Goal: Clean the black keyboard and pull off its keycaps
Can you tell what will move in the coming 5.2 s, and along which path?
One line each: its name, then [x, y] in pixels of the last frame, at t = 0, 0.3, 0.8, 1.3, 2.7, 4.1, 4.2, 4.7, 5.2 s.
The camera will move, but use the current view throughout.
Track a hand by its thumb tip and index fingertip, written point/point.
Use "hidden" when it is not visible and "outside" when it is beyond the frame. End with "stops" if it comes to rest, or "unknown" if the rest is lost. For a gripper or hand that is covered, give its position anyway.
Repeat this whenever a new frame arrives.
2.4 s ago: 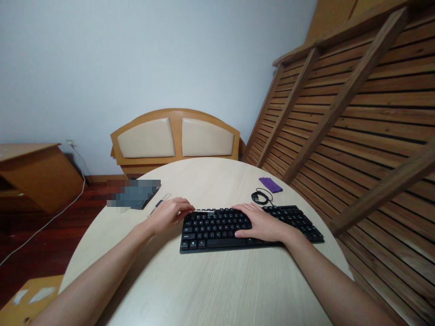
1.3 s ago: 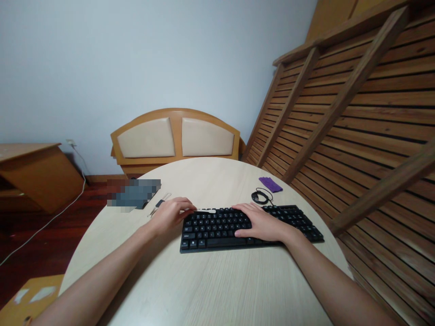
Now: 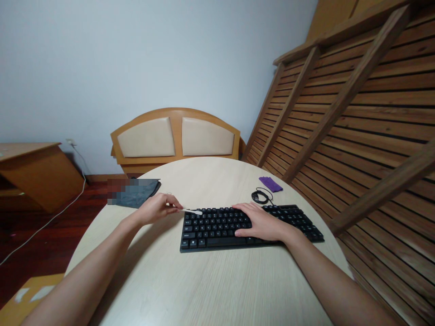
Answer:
small white cleaning brush: [186, 210] [188, 210] [192, 210] [195, 211] [202, 212] [203, 210] [205, 210] stops
left hand: [180, 209]/[182, 210] [183, 209]/[184, 211] [188, 210]/[188, 213] [189, 212]/[190, 216] [191, 228]/[202, 219] [192, 225]/[204, 215] [193, 226]/[206, 215] [196, 232]/[207, 226] [195, 231]/[206, 223]

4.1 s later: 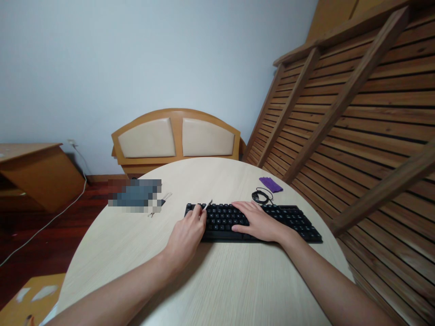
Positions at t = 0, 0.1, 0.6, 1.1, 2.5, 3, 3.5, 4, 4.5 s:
left hand: [192, 225]/[204, 215] [194, 226]/[206, 215] [196, 232]/[207, 226] [195, 231]/[207, 223] [186, 219]/[194, 219] [189, 224]/[197, 224] [189, 223]/[197, 223] [187, 224]/[196, 224] [197, 224]/[205, 222]

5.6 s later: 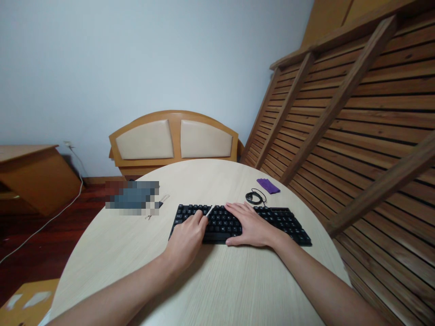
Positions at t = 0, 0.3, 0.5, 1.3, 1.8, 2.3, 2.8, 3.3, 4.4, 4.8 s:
black keyboard: [239, 224] [239, 224] [239, 224] [238, 224] [238, 225] [238, 225] [238, 225] [235, 225] [230, 224] [229, 225]
small white cleaning brush: [207, 215] [210, 214] [210, 218] [213, 222] [214, 224] [215, 223] [214, 220] [217, 222] [214, 226] [212, 224]
left hand: [196, 227]/[204, 227] [198, 232]/[208, 229] [197, 241]/[210, 237] [215, 240]/[216, 241] [217, 242]/[219, 240] [219, 243]/[224, 237] [218, 241]/[223, 231] [221, 245]/[226, 235] [223, 246]/[224, 240] [220, 244]/[221, 239]

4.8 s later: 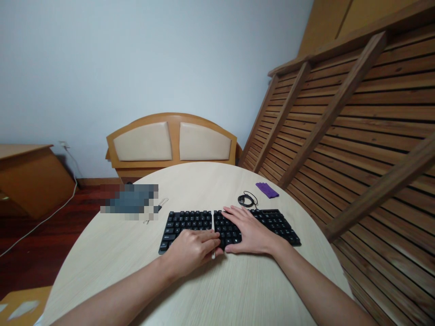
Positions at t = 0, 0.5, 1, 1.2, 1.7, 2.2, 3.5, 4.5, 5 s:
small white cleaning brush: [213, 229] [210, 222] [216, 224] [217, 225] [217, 231] [216, 230] [229, 223] [235, 218] [236, 219]
left hand: [221, 250]/[222, 245] [216, 236]/[219, 229] [221, 245]/[225, 235] [222, 246]/[226, 236] [228, 253]/[229, 243] [227, 255]/[228, 246] [230, 263]/[240, 256] [210, 255]/[210, 216] [209, 254]/[209, 216]
right hand: [227, 254]/[222, 213] [232, 254]/[225, 212] [234, 254]/[227, 212] [233, 254]/[225, 213] [231, 255]/[223, 214] [231, 255]/[223, 214] [225, 218]/[228, 228] [238, 221]/[232, 214] [239, 220]/[232, 213]

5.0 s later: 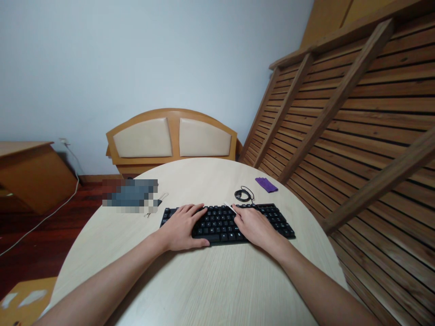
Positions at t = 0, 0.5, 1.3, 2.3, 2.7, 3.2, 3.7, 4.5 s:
small white cleaning brush: [235, 212] [234, 209] [231, 208] [235, 206] [235, 207] [236, 207] [240, 205] [240, 206]
right hand: [238, 213]/[231, 207] [239, 212]/[231, 205] [239, 217]/[231, 206] [243, 213]/[236, 205] [243, 216]/[236, 208] [243, 216]/[236, 208] [247, 211]/[241, 204] [247, 213]/[240, 206]

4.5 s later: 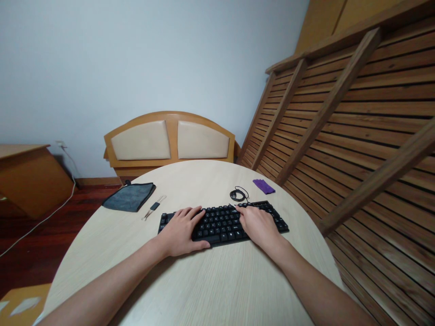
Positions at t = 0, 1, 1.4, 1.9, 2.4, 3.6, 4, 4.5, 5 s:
small white cleaning brush: [237, 207] [232, 208] [232, 209] [245, 206] [233, 208] [258, 204] [256, 204] [262, 203] [257, 201]
right hand: [245, 214]/[237, 208] [237, 210]/[233, 209] [239, 212]/[231, 211] [251, 207]/[243, 206] [239, 209]/[230, 207] [262, 204]/[255, 203] [260, 204]/[253, 203] [266, 202]/[260, 202] [261, 202]/[254, 200]

